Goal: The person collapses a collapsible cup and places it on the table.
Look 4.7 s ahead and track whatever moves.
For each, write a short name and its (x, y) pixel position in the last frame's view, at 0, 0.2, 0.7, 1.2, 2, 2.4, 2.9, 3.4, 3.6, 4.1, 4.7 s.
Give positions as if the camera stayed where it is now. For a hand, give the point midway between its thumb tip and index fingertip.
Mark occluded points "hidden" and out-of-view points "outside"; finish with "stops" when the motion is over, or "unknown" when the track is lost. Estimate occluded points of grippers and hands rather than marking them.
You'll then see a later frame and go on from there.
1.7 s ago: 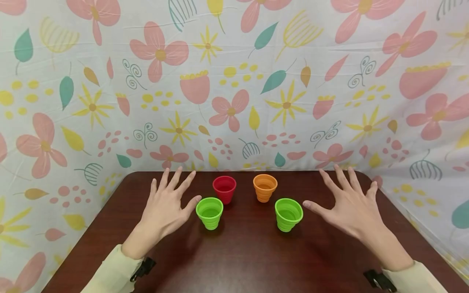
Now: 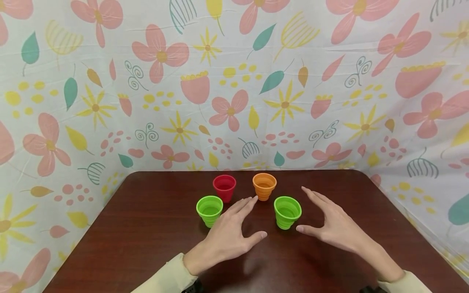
green collapsible cup: (287, 212) (287, 212) (287, 212) (287, 212) (282, 214) (283, 214) (281, 213) (276, 213) (274, 214) (266, 214) (259, 213)
left hand: (270, 214) (275, 214) (284, 211) (290, 210) (287, 210) (287, 210) (284, 208) (280, 209) (277, 208) (269, 209) (261, 207)
right hand: (306, 206) (304, 208) (301, 208) (299, 209) (295, 211) (295, 212) (293, 211) (289, 210) (287, 210) (279, 211) (272, 208)

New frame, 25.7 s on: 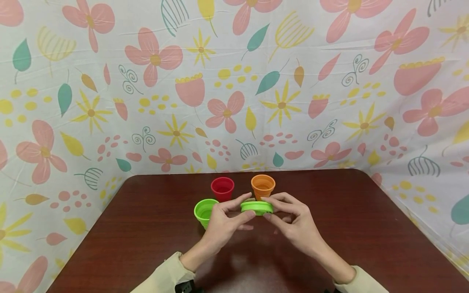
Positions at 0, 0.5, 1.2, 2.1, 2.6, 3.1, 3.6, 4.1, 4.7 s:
green collapsible cup: (257, 208) (257, 208) (257, 208) (258, 209) (259, 210) (261, 211) (261, 212) (265, 210) (283, 206)
left hand: (261, 203) (262, 203) (263, 205) (263, 207) (264, 208) (266, 210) (266, 210) (267, 209) (277, 211)
right hand: (270, 208) (271, 208) (269, 207) (270, 209) (270, 211) (271, 211) (270, 212) (274, 210) (292, 206)

